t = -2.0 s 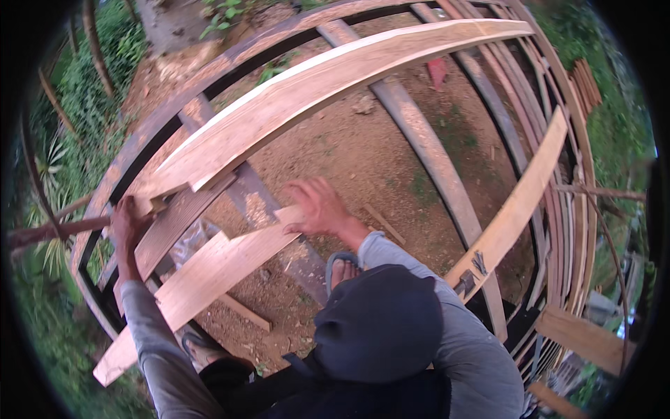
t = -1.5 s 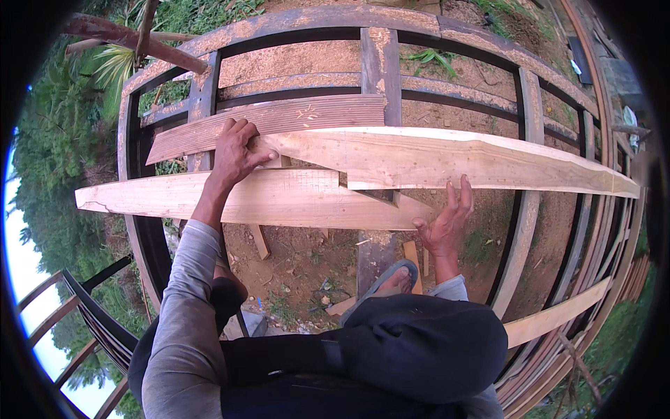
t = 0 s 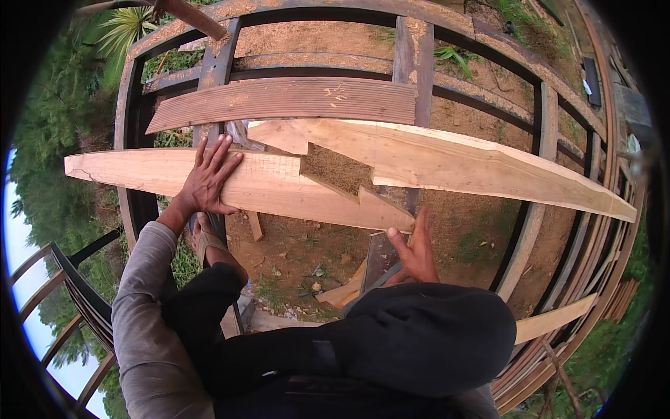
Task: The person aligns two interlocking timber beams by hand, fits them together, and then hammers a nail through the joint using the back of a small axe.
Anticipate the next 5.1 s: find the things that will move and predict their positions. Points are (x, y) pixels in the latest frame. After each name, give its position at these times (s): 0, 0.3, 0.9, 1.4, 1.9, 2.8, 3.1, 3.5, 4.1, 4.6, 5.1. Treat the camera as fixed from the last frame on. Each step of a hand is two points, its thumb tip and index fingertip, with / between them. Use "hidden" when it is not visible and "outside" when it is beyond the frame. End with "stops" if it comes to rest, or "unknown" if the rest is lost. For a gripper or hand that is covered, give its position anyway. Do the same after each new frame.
longer pale notched timber beam: (461, 164) (493, 179) (512, 174) (484, 176) (513, 151) (491, 165) (491, 171) (488, 167) (524, 174) (521, 176) (527, 187)
shorter pale notched timber beam: (230, 180) (253, 165) (247, 169) (234, 176) (222, 164) (264, 174) (270, 177) stops
left hand: (240, 212)/(242, 152) (278, 208)/(283, 153) (316, 204)/(256, 191) (269, 185)/(285, 176) (267, 163)/(281, 151) (322, 189)/(334, 184) (349, 215)/(353, 227) (279, 112)/(254, 128) (320, 93)/(315, 112) (380, 125)/(364, 130) (373, 132)/(353, 119)
right hand: (395, 229)/(431, 206) (438, 221)/(469, 195) (432, 186)/(455, 120) (434, 197)/(441, 128) (423, 156)/(439, 100) (435, 152)/(448, 127) (442, 159)/(466, 130) (510, 198)/(513, 199) (524, 177)/(506, 166) (543, 183)/(530, 178) (485, 227)/(470, 223)

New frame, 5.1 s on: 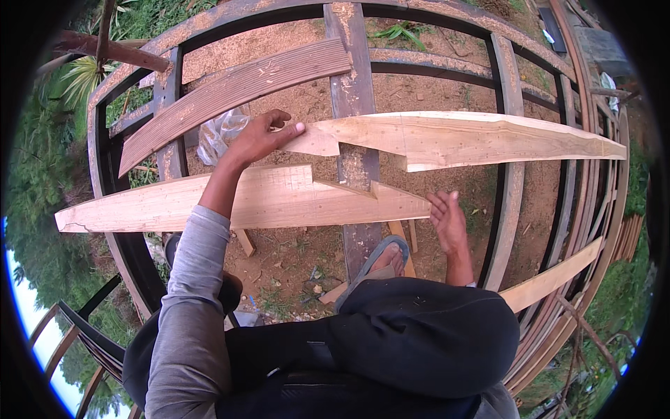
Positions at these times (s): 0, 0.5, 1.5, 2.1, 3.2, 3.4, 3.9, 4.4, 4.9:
longer pale notched timber beam: (487, 138) (449, 138) (451, 136) (462, 123) (449, 128) (450, 134) (425, 146) (449, 127) (463, 133)
shorter pale notched timber beam: (241, 199) (238, 200) (235, 190) (222, 181) (222, 182) (219, 191) (209, 185) (224, 187) (220, 170)
left hand: (300, 128)/(284, 120) (296, 150)/(284, 124) (295, 182)/(273, 119) (294, 168)/(276, 105) (296, 168)/(277, 112) (296, 176)/(278, 121) (293, 181)/(274, 135) (308, 203)/(310, 122) (306, 178)/(314, 111)
right hand: (453, 192)/(438, 192) (402, 211)/(402, 212) (384, 201)/(399, 185) (376, 182)/(388, 166) (386, 193)/(390, 173) (392, 197)/(390, 181) (390, 195)/(384, 183) (373, 210)/(381, 189) (400, 164)/(397, 100)

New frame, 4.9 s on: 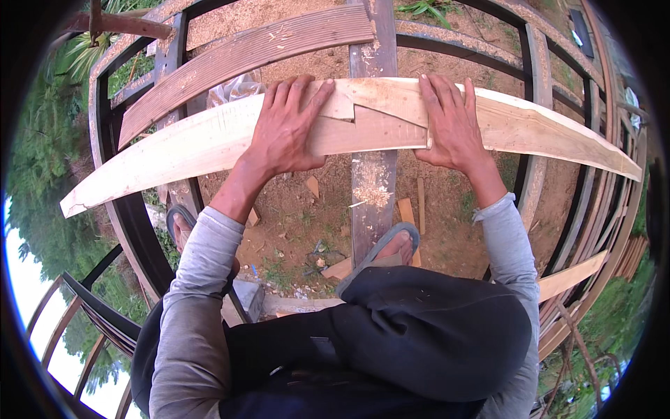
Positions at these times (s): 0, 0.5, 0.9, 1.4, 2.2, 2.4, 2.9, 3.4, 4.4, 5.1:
longer pale notched timber beam: (497, 124) (502, 134) (493, 128) (490, 130) (498, 135) (507, 126) (501, 131) (527, 150) stops
shorter pale notched timber beam: (225, 138) (225, 143) (213, 142) (220, 139) (205, 136) stops
left hand: (315, 153)/(330, 79) (321, 162)/(339, 92) (319, 167)/(334, 90) (198, 196)/(179, 126) (170, 216)/(178, 222) (167, 217)/(176, 221) (171, 217)/(183, 231) (168, 226)/(180, 234) (176, 225)/(191, 230) (181, 230)/(178, 225)
right hand: (422, 147)/(425, 77) (422, 159)/(425, 92) (413, 159)/(413, 88) (414, 159)/(418, 94) (404, 160)/(402, 88) (398, 156)/(399, 84) (379, 148)/(397, 116) (351, 258)/(359, 237) (296, 280)/(293, 263) (342, 246)/(349, 235)

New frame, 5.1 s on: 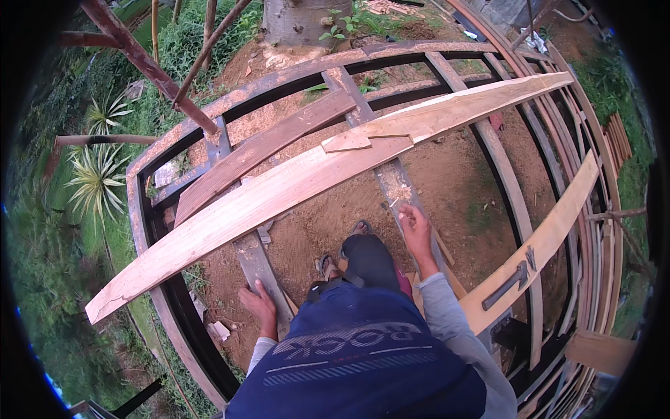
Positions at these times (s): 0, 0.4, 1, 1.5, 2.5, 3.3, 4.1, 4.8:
longer pale notched timber beam: (466, 106) (466, 106) (455, 97) (453, 95) (457, 105) (453, 100) (450, 79) (441, 83)
shorter pale notched timber beam: (241, 211) (241, 211) (257, 221) (257, 235) (251, 232) (249, 224) (263, 216) (272, 236)
left hand: (258, 280)/(250, 285) (357, 210)/(329, 170) (363, 164)/(357, 118) (358, 164)/(357, 116) (362, 158)/(362, 114) (375, 144)/(377, 102) (360, 115)/(362, 97) (356, 115)/(355, 109)
right hand: (401, 215)/(401, 208) (434, 156)/(438, 155) (414, 147)/(399, 101) (418, 141)/(394, 106) (449, 134)/(423, 136) (448, 120)/(433, 114) (433, 92)/(421, 101) (428, 90)/(420, 105)

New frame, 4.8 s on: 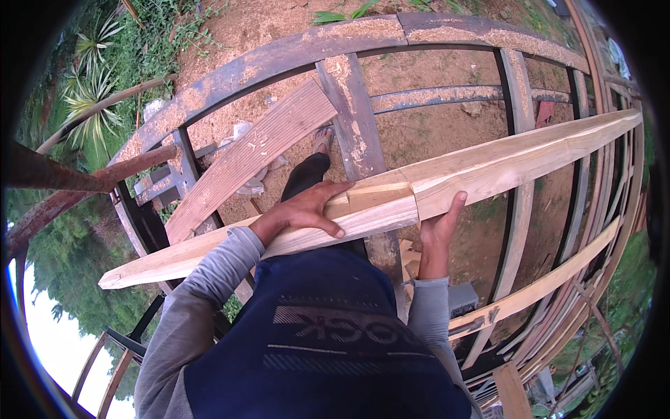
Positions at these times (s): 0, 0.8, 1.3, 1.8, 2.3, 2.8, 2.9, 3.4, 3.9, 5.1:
longer pale notched timber beam: (497, 166) (487, 219) (504, 224) (483, 202) (512, 191) (526, 199) (516, 195) (520, 209) (539, 194) (499, 161)
shorter pale notched timber beam: (256, 239) (213, 272) (212, 271) (224, 268) (262, 252) (307, 271) (323, 268) (297, 280) (277, 260) (250, 235)
reddish-brown grooved plank: (249, 155) (249, 155) (238, 163) (302, 121) (323, 61) (313, 63) stops
left hand: (337, 237)/(349, 182) (340, 257)/(352, 214) (338, 264)/(353, 216) (329, 255)/(347, 209) (344, 244)/(356, 195) (374, 258)/(371, 202) (382, 254)/(377, 201) (375, 248)/(362, 220) (362, 241)/(354, 207) (316, 180)/(313, 179)
right hand: (466, 195)/(450, 178) (339, 218)/(353, 167) (245, 188)/(203, 154) (369, 150)/(351, 100) (389, 87)/(394, 53) (436, 261)/(472, 243) (434, 252)/(469, 235) (419, 233)/(426, 205) (410, 224)/(412, 189) (351, 213)/(406, 200)

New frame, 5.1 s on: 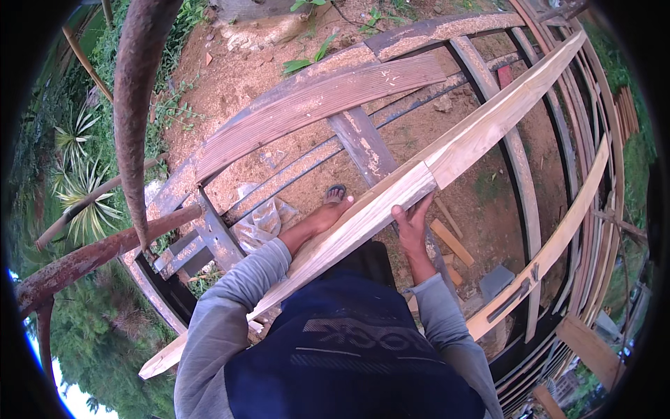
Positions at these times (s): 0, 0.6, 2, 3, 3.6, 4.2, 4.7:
longer pale notched timber beam: (487, 124) (468, 132) (484, 131) (471, 153) (483, 139) (491, 152) (506, 150)
shorter pale notched timber beam: (304, 264) (300, 267) (304, 270) (299, 276) (290, 279) (368, 262) (361, 258)
left hand: (349, 197)/(341, 202) (350, 199)/(357, 212) (285, 241)/(283, 224) (370, 256)/(353, 221) (368, 248)/(358, 220) (410, 239)/(387, 203) (405, 222)/(392, 202)
right hand: (395, 206)/(431, 184) (425, 197)/(407, 170) (416, 196)/(406, 175) (422, 205)/(411, 179) (423, 201)/(412, 171) (434, 279)/(447, 263) (400, 272)/(419, 240)

